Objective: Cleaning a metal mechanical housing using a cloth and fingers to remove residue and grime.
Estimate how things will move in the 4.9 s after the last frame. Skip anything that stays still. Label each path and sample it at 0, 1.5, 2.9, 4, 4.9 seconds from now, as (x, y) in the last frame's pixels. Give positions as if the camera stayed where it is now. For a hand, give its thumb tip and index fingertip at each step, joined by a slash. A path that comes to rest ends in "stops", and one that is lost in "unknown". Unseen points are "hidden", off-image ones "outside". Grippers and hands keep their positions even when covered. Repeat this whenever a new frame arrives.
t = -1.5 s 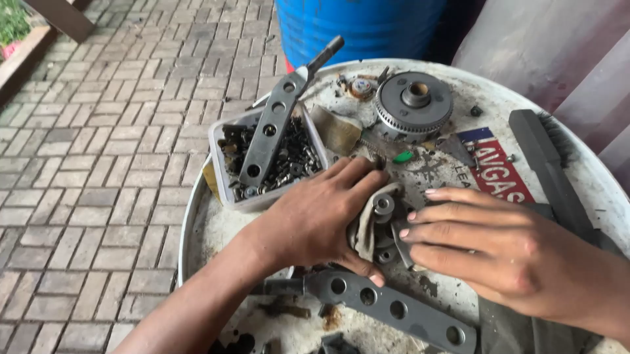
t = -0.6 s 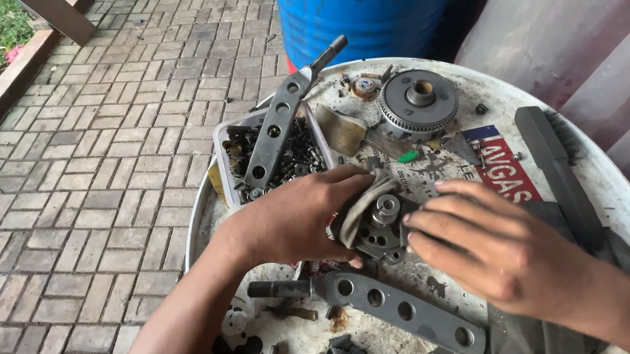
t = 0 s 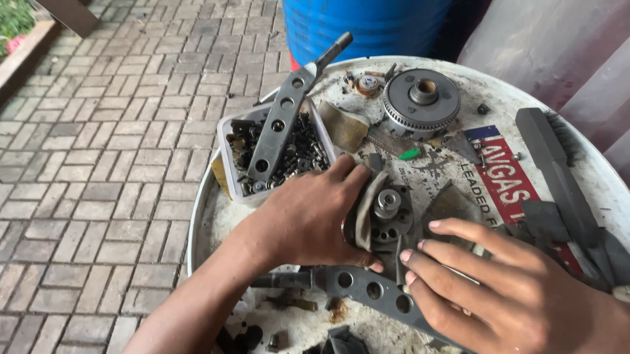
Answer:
small folded piece of sandpaper: (402, 262) (404, 236) (406, 229) (403, 230) (441, 188)
left hand: (373, 275)/(371, 184) (386, 281)/(357, 188) (390, 281)/(357, 192) (389, 280)/(358, 191) (398, 262)/(381, 183)
right hand: (420, 294)/(418, 286) (436, 262)/(422, 257) (433, 245)/(421, 231) (426, 251)/(416, 236) (448, 200)/(448, 189)

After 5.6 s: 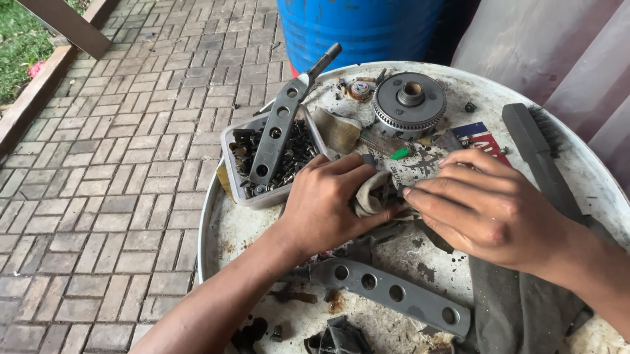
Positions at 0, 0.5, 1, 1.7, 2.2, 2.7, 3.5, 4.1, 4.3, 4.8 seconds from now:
grey-beige cloth rag: (370, 195) (321, 168) (379, 196) (352, 192) (357, 198) (359, 195) (356, 194) (356, 208) (357, 216) (356, 222)
metal housing with central shaft: (387, 208) (373, 214) (379, 214) (379, 213) (377, 211) (376, 212) (377, 208) (377, 210) stops
small folded piece of sandpaper: (405, 194) (421, 172) (417, 178) (418, 183) (394, 190) (394, 186) (393, 183) hidden hidden hidden
left hand: (397, 211)/(378, 184) (338, 169)/(356, 167) (401, 217)/(390, 184) (369, 220)/(376, 197) (376, 225)/(380, 196) (379, 226)/(371, 199) (365, 216)/(371, 200) (337, 196)/(360, 176) (357, 208)/(357, 212) (359, 218)/(371, 196)
right hand: (414, 206)/(406, 195) (432, 182)/(430, 172) (426, 185)/(422, 174) (426, 192)/(422, 184) (400, 216)/(392, 207) (402, 206)/(395, 200) (397, 206)/(393, 206) (404, 236)/(394, 226) (400, 218)/(393, 210) (399, 208)/(393, 205)

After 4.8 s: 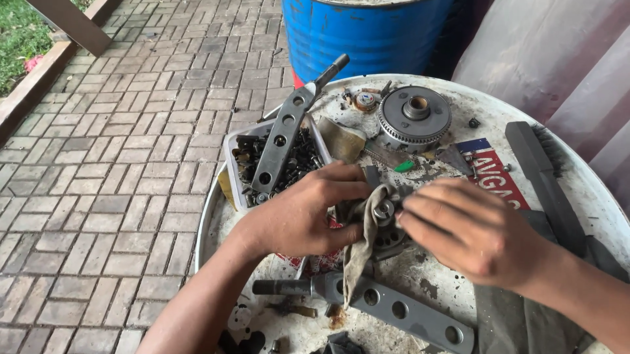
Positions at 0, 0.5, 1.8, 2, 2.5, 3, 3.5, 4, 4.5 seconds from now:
small folded piece of sandpaper: hidden hidden hidden hidden (412, 188) (418, 226) (414, 231) stops
right hand: (406, 222)/(400, 220) (405, 227)/(399, 220) (400, 249)/(395, 238) (399, 239)/(396, 234) (411, 213)/(410, 202) (397, 219)/(399, 215) (389, 224)/(391, 220) stops

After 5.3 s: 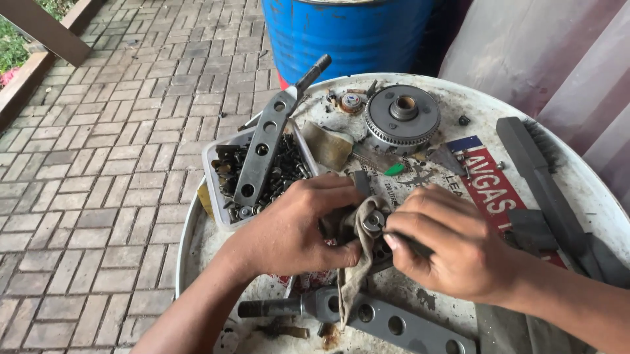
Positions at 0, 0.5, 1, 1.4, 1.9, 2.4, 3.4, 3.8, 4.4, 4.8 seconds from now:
grey-beige cloth rag: (355, 252) (358, 251) (358, 252) (360, 254) (361, 258) (360, 265) (330, 224) (347, 220) (352, 219) (353, 218)
small folded piece of sandpaper: (411, 244) (411, 235) (411, 244) (411, 236) (412, 248) (421, 231) (406, 216) (398, 216) (390, 223) (389, 217)
left hand: (359, 246)/(355, 224) (359, 245)/(361, 219) (366, 249)/(353, 228) (362, 249)/(365, 220) (368, 254)/(371, 229) (358, 257)/(363, 234) (319, 208)/(339, 205) (361, 250)/(358, 235) (374, 253)/(363, 235) (366, 244)/(363, 232)
right hand: (386, 239)/(389, 230) (391, 235)/(391, 218) (388, 238)/(390, 233) (392, 232)/(391, 220) (388, 245)/(387, 237) (398, 229)/(397, 220) (406, 230)/(397, 221) (398, 235)/(389, 226) (395, 246)/(386, 232) (393, 239)/(389, 232)

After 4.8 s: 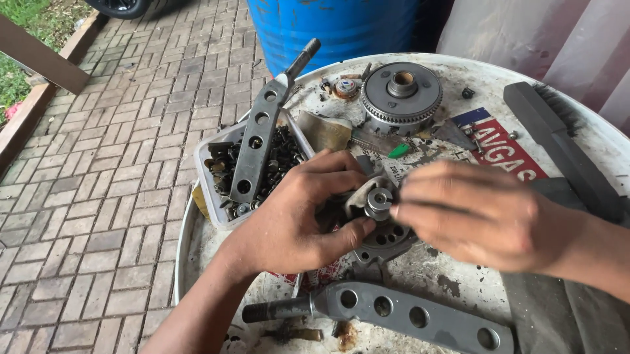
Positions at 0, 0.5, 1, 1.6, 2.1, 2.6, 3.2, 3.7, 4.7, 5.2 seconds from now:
small folded piece of sandpaper: (397, 197) (398, 203) (398, 197) (399, 195) (401, 184) (403, 191) (402, 186) (411, 215) (404, 215) (405, 211)
left hand: (373, 225)/(368, 213) (374, 227)/(361, 214) (375, 228)/(367, 210) (373, 228)/(363, 212) (374, 226)/(356, 213) (373, 227)/(363, 210) (369, 227)/(363, 212) (395, 235)/(372, 212) (382, 229)/(350, 217) (375, 230)/(357, 214)
right hand: (404, 221)/(399, 213) (403, 232)/(395, 218) (401, 208)/(399, 201) (400, 221)/(398, 214) (405, 214)/(399, 204) (400, 227)/(400, 219) (403, 213)/(402, 199) (402, 220)/(400, 205) (399, 216)/(397, 209) (401, 216)/(400, 203)

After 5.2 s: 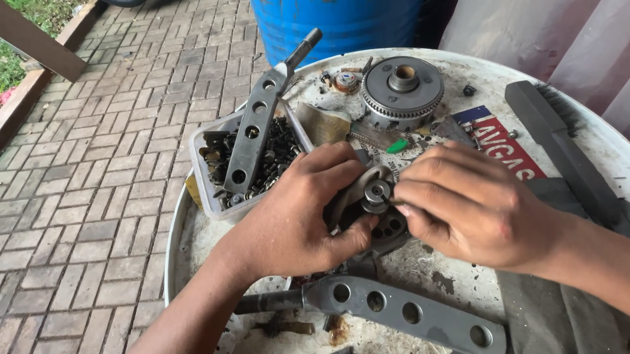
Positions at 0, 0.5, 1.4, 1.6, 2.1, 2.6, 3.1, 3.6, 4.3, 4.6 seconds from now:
small folded piece of sandpaper: (402, 204) (405, 202) (399, 199) (399, 198) (397, 201) (395, 203) (393, 206) (397, 189) hidden hidden
left hand: (371, 222)/(353, 205) (381, 219)/(343, 204) (370, 224)/(350, 208) (369, 224)/(350, 205) (374, 222)/(353, 203) (371, 221)/(348, 207) (370, 224)/(357, 203) (392, 226)/(363, 188) (380, 221)/(370, 197) (380, 219)/(373, 188)
right hand: (397, 209)/(397, 195) (399, 205)/(397, 192) (396, 202)/(400, 195) (396, 202)/(398, 190) (395, 214)/(391, 211) (393, 218)/(389, 207) (395, 205)/(394, 201) (400, 186)/(399, 177) (396, 210)/(397, 202) (395, 208)/(397, 195)

